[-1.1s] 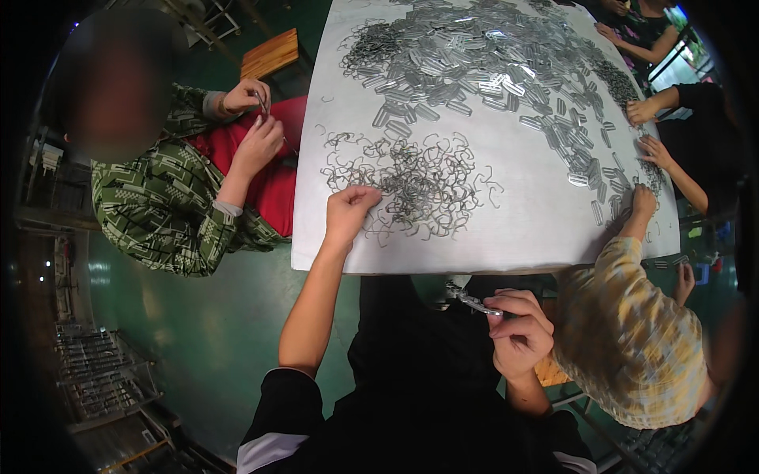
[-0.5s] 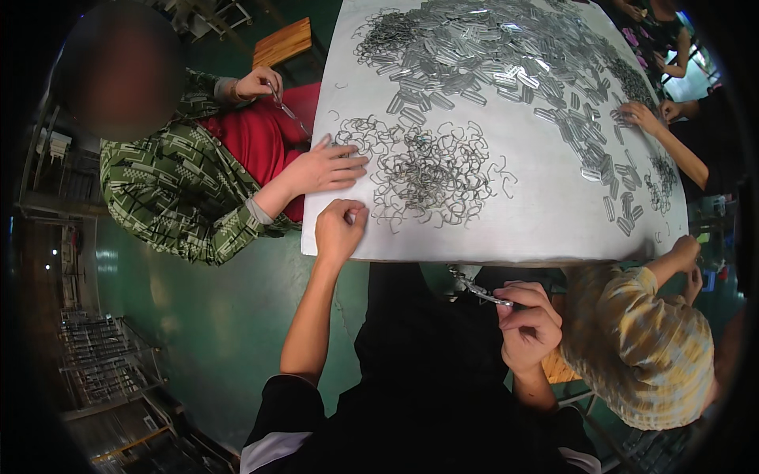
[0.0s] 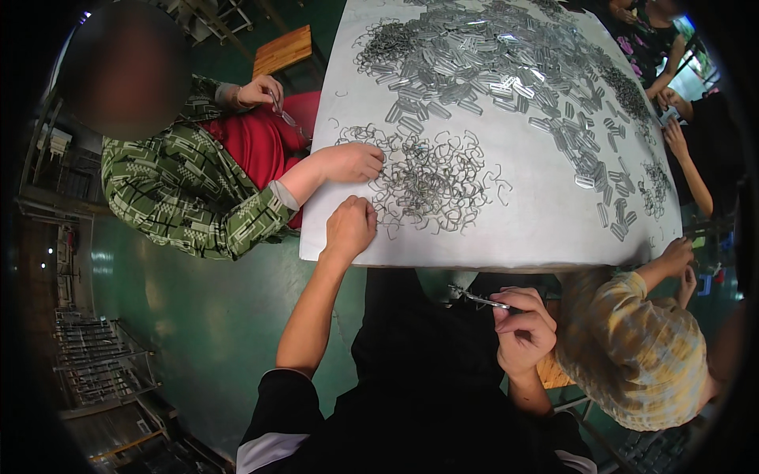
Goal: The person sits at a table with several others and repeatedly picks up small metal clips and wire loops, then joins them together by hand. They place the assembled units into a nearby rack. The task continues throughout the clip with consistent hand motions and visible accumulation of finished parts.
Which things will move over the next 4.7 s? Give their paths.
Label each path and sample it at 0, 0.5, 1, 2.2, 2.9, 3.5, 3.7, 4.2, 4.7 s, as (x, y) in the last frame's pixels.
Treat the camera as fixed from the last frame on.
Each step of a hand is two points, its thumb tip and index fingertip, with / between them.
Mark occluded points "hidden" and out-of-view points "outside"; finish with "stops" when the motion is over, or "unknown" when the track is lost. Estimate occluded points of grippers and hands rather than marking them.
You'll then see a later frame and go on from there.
chain of linked metal clips: (472, 296) (470, 296) (471, 300) (449, 280) (437, 270) (463, 281) (461, 287) (460, 297) (473, 293)
curved wire loop: hidden (376, 207) (408, 240) hidden hidden hidden hidden hidden hidden
flat slotted metal clip: hidden hidden hidden (539, 127) (532, 173) (477, 281) (470, 298) (478, 323) (480, 314)
left hand: (370, 214)/(367, 212) (374, 208)/(368, 207) (401, 248)/(400, 246) (446, 310)/(441, 307) (466, 308)/(460, 305) (464, 299)/(462, 288) (462, 304)/(460, 291) (425, 192)/(423, 189) (412, 171)/(411, 168)
right hand: (490, 308)/(500, 321) (485, 310)/(496, 322) (476, 308)/(483, 319) (538, 133)/(542, 124) (534, 181)/(528, 179) (473, 292)/(475, 277) (469, 303)/(470, 286) (473, 326)/(475, 311) (475, 320)/(478, 305)

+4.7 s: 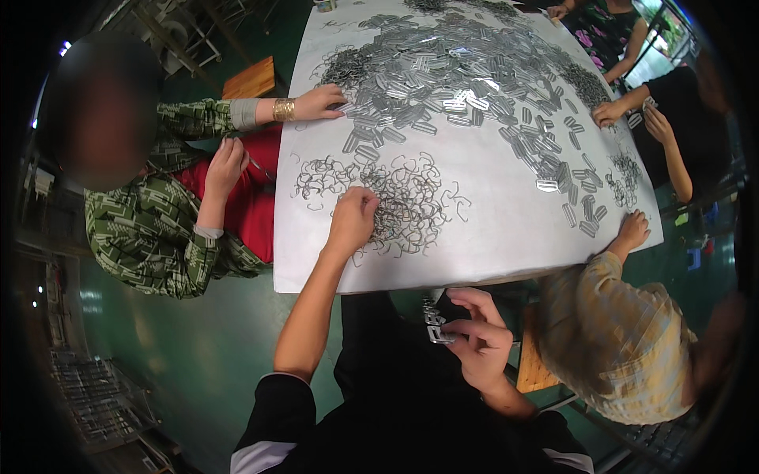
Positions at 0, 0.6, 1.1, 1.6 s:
chain of linked metal clips: (433, 316) (428, 328) (429, 340) (452, 338)
curved wire loop: (377, 199) (408, 283) hidden hidden
left hand: (373, 200)/(372, 197) (393, 284)/(398, 282) (427, 358)/(423, 350) (451, 359)/(444, 354)

